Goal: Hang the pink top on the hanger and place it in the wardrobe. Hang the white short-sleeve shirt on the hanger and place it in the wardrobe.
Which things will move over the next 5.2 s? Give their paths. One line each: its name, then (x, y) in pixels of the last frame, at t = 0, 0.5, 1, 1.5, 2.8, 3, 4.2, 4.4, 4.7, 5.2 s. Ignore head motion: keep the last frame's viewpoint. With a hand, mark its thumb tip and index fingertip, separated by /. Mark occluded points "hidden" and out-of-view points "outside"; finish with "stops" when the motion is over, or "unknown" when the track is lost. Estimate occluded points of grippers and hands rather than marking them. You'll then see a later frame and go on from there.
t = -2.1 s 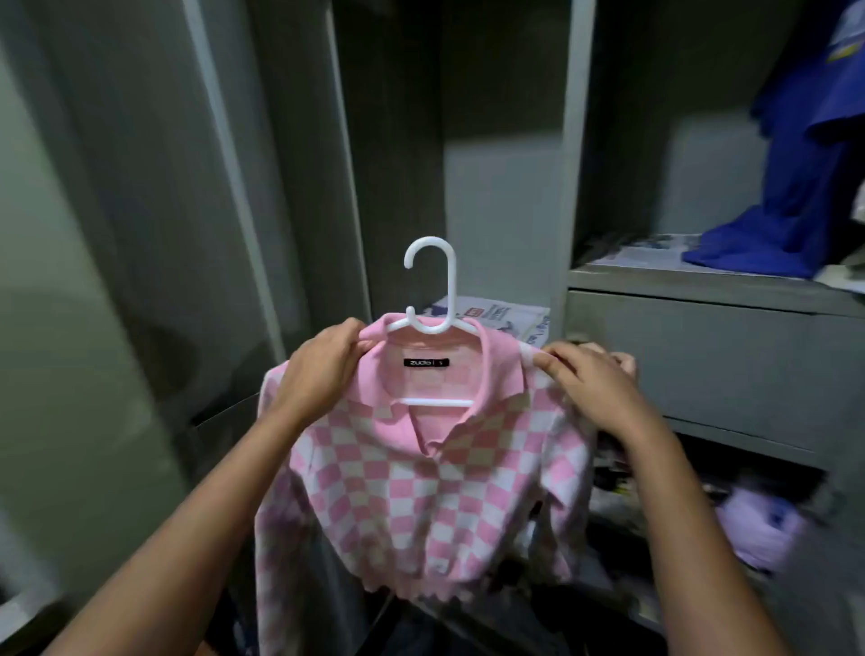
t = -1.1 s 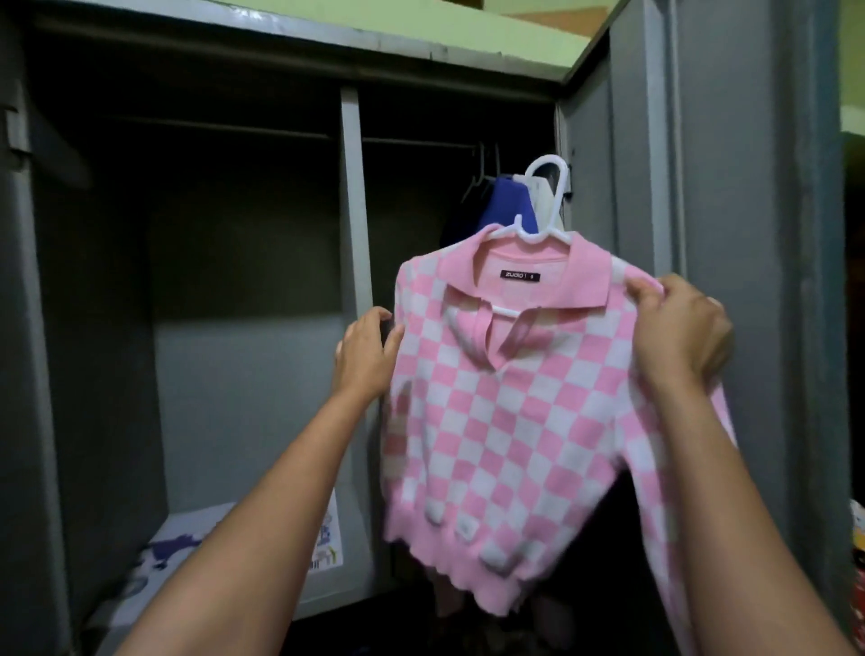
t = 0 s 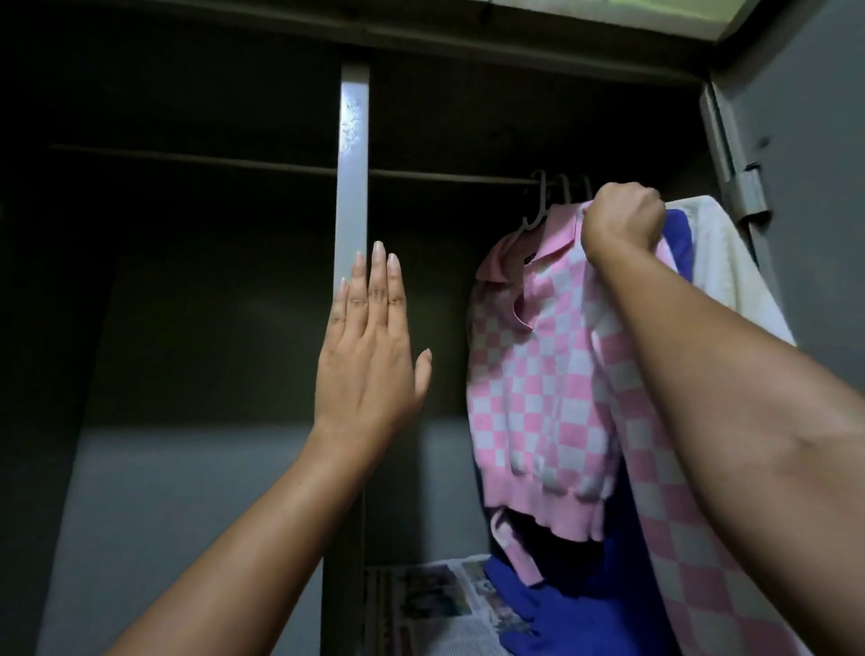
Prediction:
white plastic hanger: (538, 216) (518, 226) (518, 226) (518, 226) hidden hidden hidden hidden hidden hidden
left hand: (426, 344)/(384, 257) (430, 393)/(384, 303) (417, 494)/(388, 404) (425, 506)/(399, 409) unknown
right hand: (621, 204)/(623, 207) (592, 320)/(661, 334) (544, 507)/(549, 516) (557, 618)/(556, 626) unknown

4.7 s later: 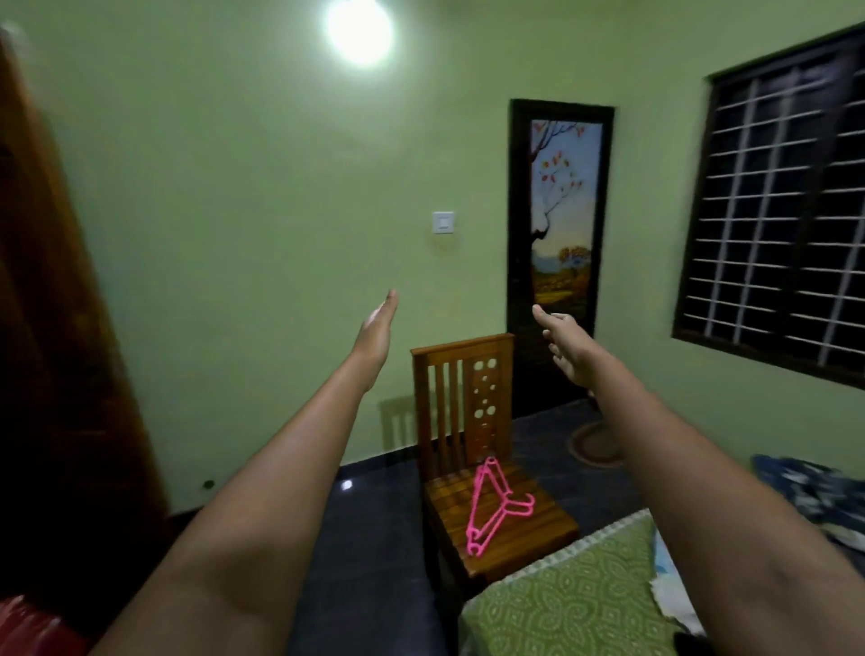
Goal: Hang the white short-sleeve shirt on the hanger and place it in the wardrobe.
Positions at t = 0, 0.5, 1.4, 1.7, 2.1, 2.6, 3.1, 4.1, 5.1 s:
white short-sleeve shirt: (676, 595) (676, 595) (676, 595) (676, 595) (761, 604) outside outside outside (650, 643)
left hand: (394, 288)/(390, 295) (590, 277)/(595, 287) (731, 434)/(727, 449) (699, 550)/(690, 540) (687, 592)/(682, 581) (659, 628)/(664, 637) (759, 605)/(766, 591) (751, 529)/(746, 526) (588, 442)/(579, 444)
right hand: (529, 305)/(545, 316) (779, 344)/(816, 371) (856, 502)/outside (777, 580)/(774, 581) (748, 584)/(750, 596) outside (813, 617)/(846, 613) (747, 543)/(763, 527) (752, 537)/(750, 540)

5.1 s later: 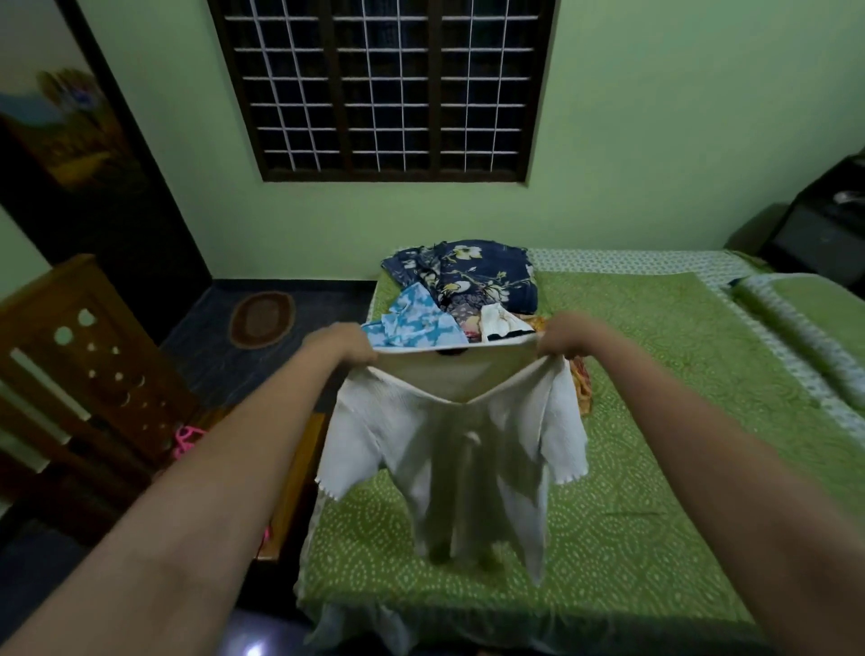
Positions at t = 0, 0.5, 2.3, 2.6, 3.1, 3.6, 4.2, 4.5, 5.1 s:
white short-sleeve shirt: (462, 453) (459, 409) (468, 445) (468, 445) (453, 464) (456, 450) (457, 428) (458, 400) (451, 328)
pink plastic hanger: (186, 440) (186, 440) (253, 425) (350, 396) (490, 381) (495, 373) (483, 350) (483, 324) (501, 263)
left hand: (375, 351)/(361, 358) (441, 263)/(405, 256) (248, 457)/(246, 454) (358, 426)/(353, 424) (451, 392)/(450, 387) (427, 367)/(426, 361) (438, 354)/(441, 327) (464, 323)/(457, 307) (474, 251)/(471, 254)
right hand: (543, 340)/(552, 344) (496, 269)/(526, 264) (284, 416)/(278, 419) (384, 394)/(379, 397) (511, 388)/(507, 392) (504, 378)/(502, 383) (476, 346)/(477, 354) (472, 315)/(472, 326) (454, 270)/(468, 270)

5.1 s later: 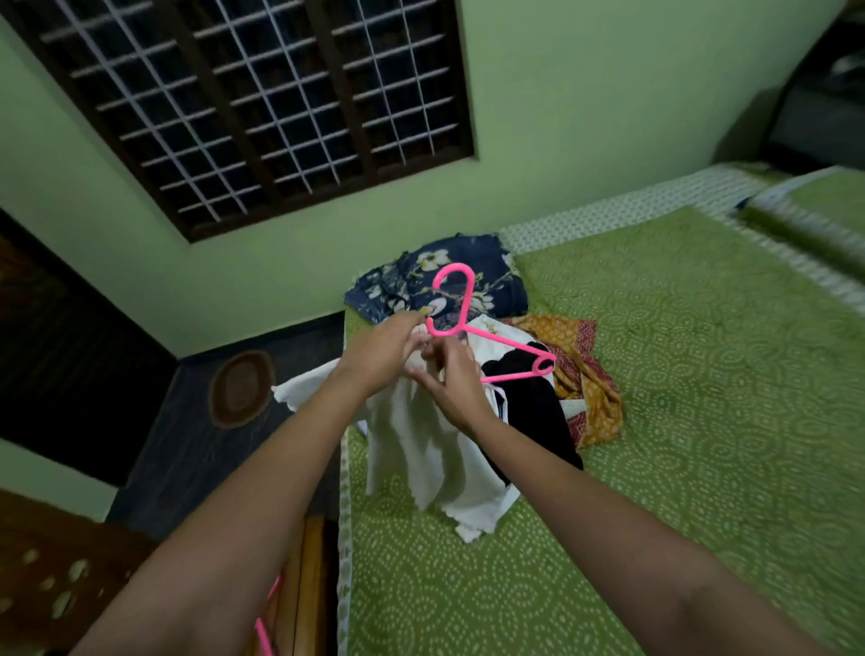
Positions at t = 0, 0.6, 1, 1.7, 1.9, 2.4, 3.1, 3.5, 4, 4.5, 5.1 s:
white short-sleeve shirt: (426, 440) (444, 483) (575, 587) outside outside hidden hidden hidden hidden hidden hidden
pink plastic hanger: (466, 341) (444, 343) (580, 434) outside hidden hidden hidden hidden hidden hidden hidden
left hand: (424, 331)/(423, 332) (387, 338)/(390, 327) (494, 425)/(526, 410) outside unknown
right hand: (404, 369)/(424, 357) (563, 487)/(585, 490) (856, 540)/(836, 528) unknown

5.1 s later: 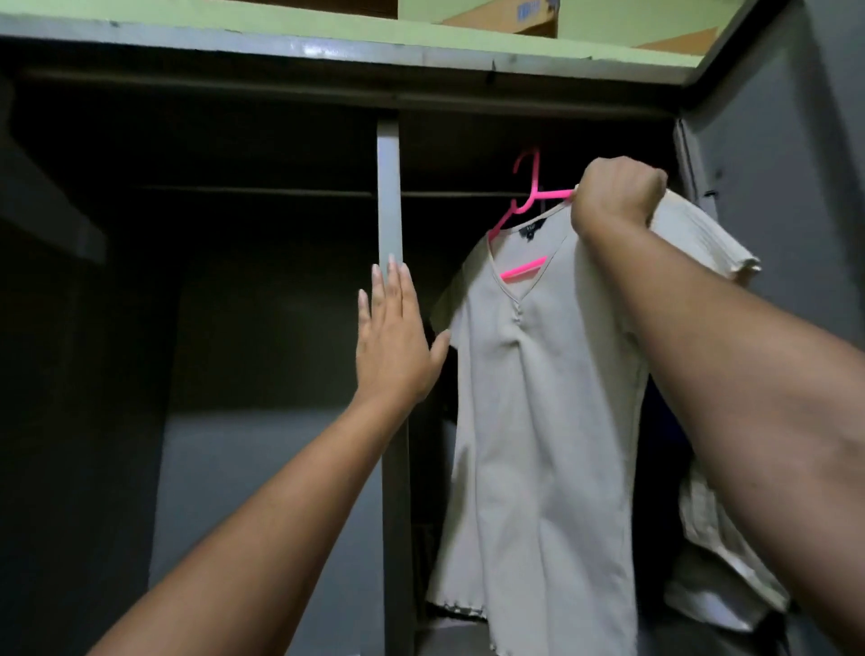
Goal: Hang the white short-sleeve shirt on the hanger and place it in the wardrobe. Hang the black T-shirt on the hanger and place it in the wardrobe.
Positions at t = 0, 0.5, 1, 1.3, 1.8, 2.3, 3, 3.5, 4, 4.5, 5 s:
white short-sleeve shirt: (547, 419) (535, 391) (526, 394) (509, 405) (489, 431) (489, 431) hidden hidden hidden hidden hidden
pink plastic hanger: (531, 210) (507, 239) (499, 238) (499, 238) (499, 238) hidden hidden hidden hidden hidden hidden
left hand: (446, 323)/(398, 261) (449, 323)/(401, 265) (437, 379)/(388, 318) (381, 445)/(337, 412) outside unknown
right hand: (612, 193)/(599, 201) (557, 226)/(560, 221) (531, 444)/(531, 406) (506, 491)/(540, 488) outside unknown

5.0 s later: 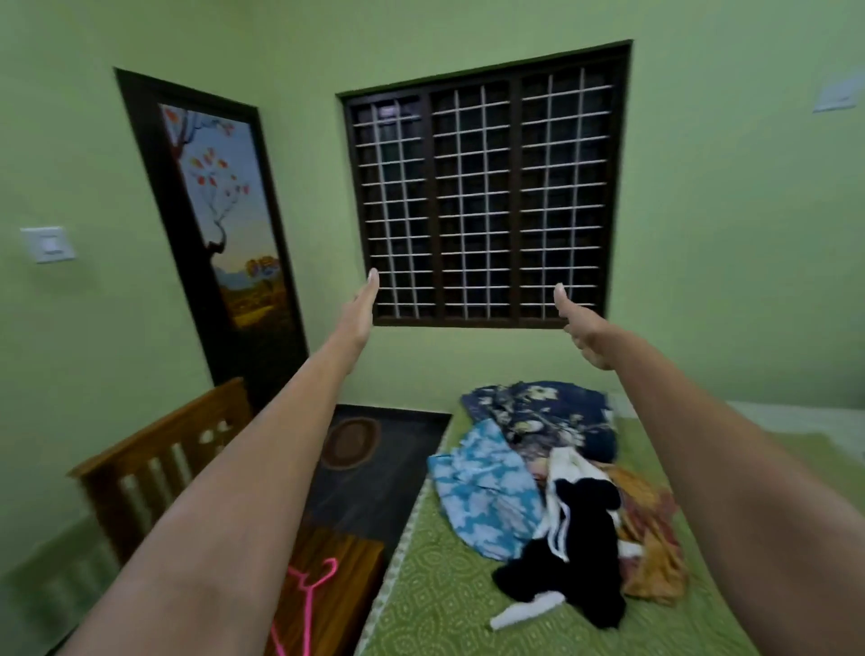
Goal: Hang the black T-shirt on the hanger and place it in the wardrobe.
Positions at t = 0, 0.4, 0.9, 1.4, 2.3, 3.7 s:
black T-shirt with white trim: (574, 555) (574, 555) (574, 555) (580, 541) (575, 488) outside
left hand: (379, 271)/(375, 280) (456, 293)/(453, 304) (510, 397)/(514, 412) (538, 559)/(531, 560) (551, 453)/(555, 457) (434, 568)/(424, 571)
right hand: (558, 280)/(561, 300) (616, 313)/(623, 333) (590, 441)/(589, 447) (560, 554)/(565, 546) (578, 438)/(571, 440) (636, 602)/(631, 616)

